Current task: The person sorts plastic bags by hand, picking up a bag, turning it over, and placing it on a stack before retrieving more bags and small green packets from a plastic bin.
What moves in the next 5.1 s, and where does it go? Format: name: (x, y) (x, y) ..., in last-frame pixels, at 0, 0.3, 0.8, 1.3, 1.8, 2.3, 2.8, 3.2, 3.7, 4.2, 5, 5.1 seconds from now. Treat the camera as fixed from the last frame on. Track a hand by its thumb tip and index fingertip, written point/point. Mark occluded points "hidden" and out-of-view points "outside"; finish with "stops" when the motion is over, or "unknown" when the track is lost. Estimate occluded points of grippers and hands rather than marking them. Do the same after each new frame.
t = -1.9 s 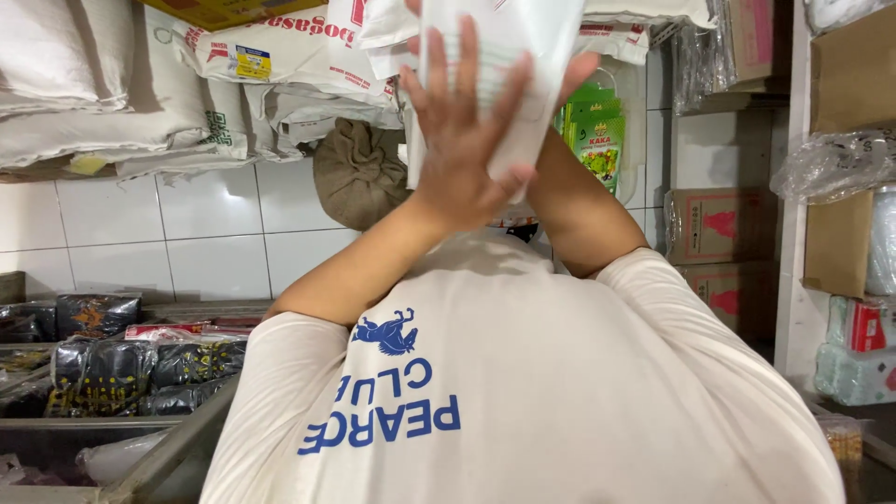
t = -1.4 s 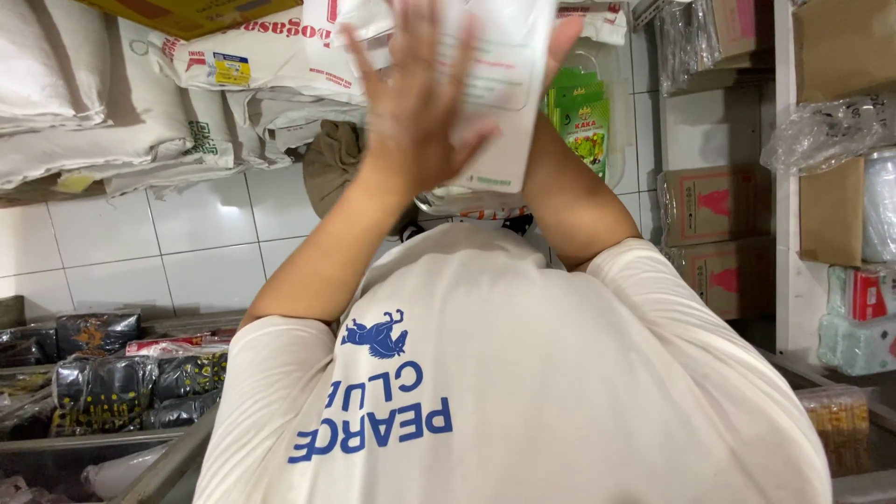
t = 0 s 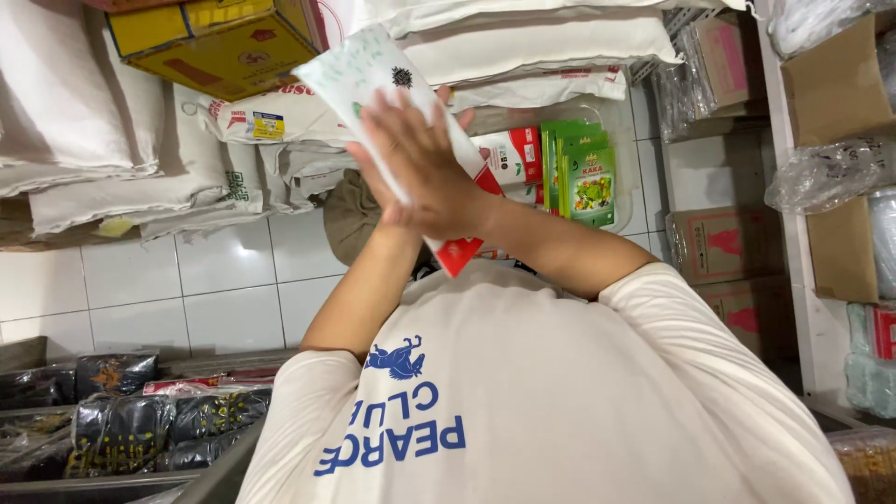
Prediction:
white and red TOMAT plastic bag pack: (403, 143) (377, 133) (414, 162) (584, 155) (709, 190) outside outside outside outside outside outside outside
left hand: (341, 143)/(389, 83) (293, 154)/(365, 74) (312, 134)/(409, 97) (500, 222)/(532, 209) (650, 242)/(653, 244) (850, 261)/(849, 267) outside outside outside outside outside outside
right hand: (383, 211)/(364, 112) (393, 170)/(403, 69) (453, 124)/(432, 103) (689, 92)/(679, 75) outside outside outside outside outside outside outside outside

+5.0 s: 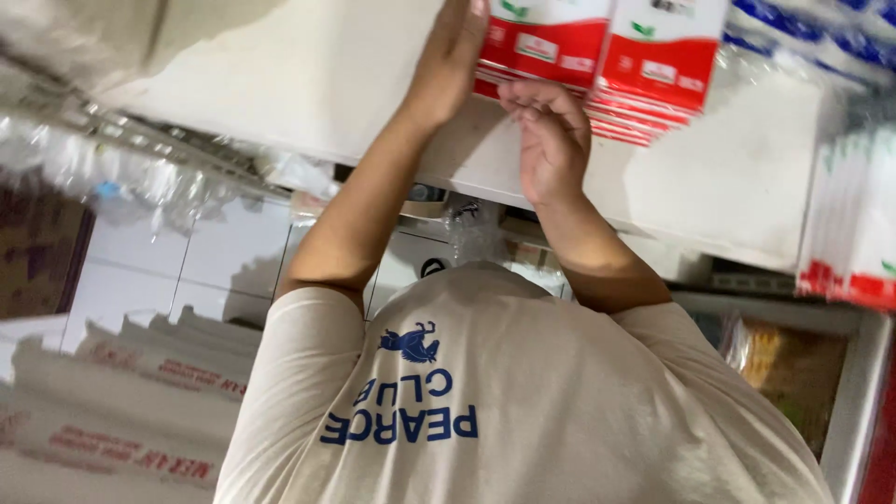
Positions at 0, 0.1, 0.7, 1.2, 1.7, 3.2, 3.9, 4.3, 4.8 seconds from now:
left hand: (474, 7)/outside (447, 29)/outside (404, 403)/(389, 333) outside outside outside outside outside outside
right hand: (530, 115)/(522, 92) (515, 122)/(505, 100) (472, 320)/(454, 323) outside outside outside outside outside outside

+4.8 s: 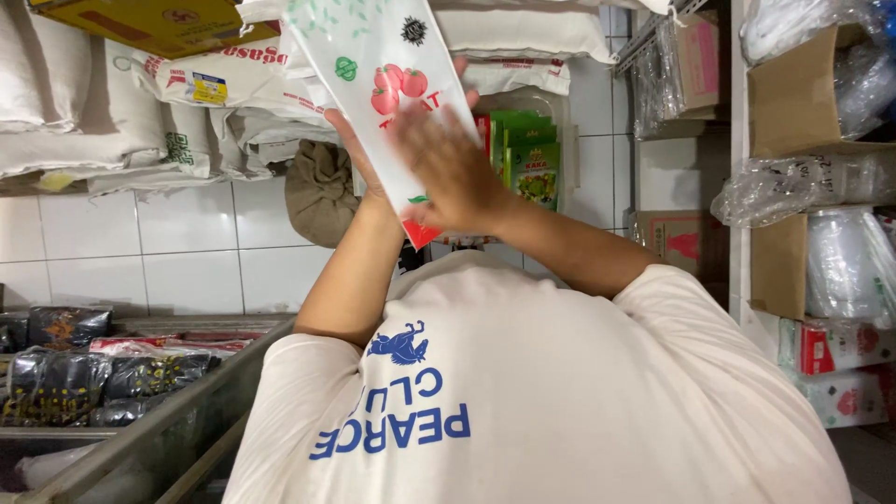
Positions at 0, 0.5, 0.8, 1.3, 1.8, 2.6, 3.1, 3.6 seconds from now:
white and red TOMAT plastic bag pack: (399, 105) (403, 135) (389, 135) (389, 117) (472, 86) (481, 76) (477, 63) (386, 104)
left hand: (324, 114)/(417, 60) (336, 135)/(403, 83) (334, 125)/(402, 104) (368, 101)/(401, 74) (460, 150)/(444, 65) (494, 98)/outside (440, 39)/outside (375, 72)/(429, 29)
right hand: (395, 213)/(392, 127) (382, 79)/(400, 10) (355, 109)/(368, 22) (392, 176)/(400, 82) (528, 108)/(462, 41) (532, 98)/(449, 50) (503, 74)/(436, 43) (331, 162)/(351, 46)

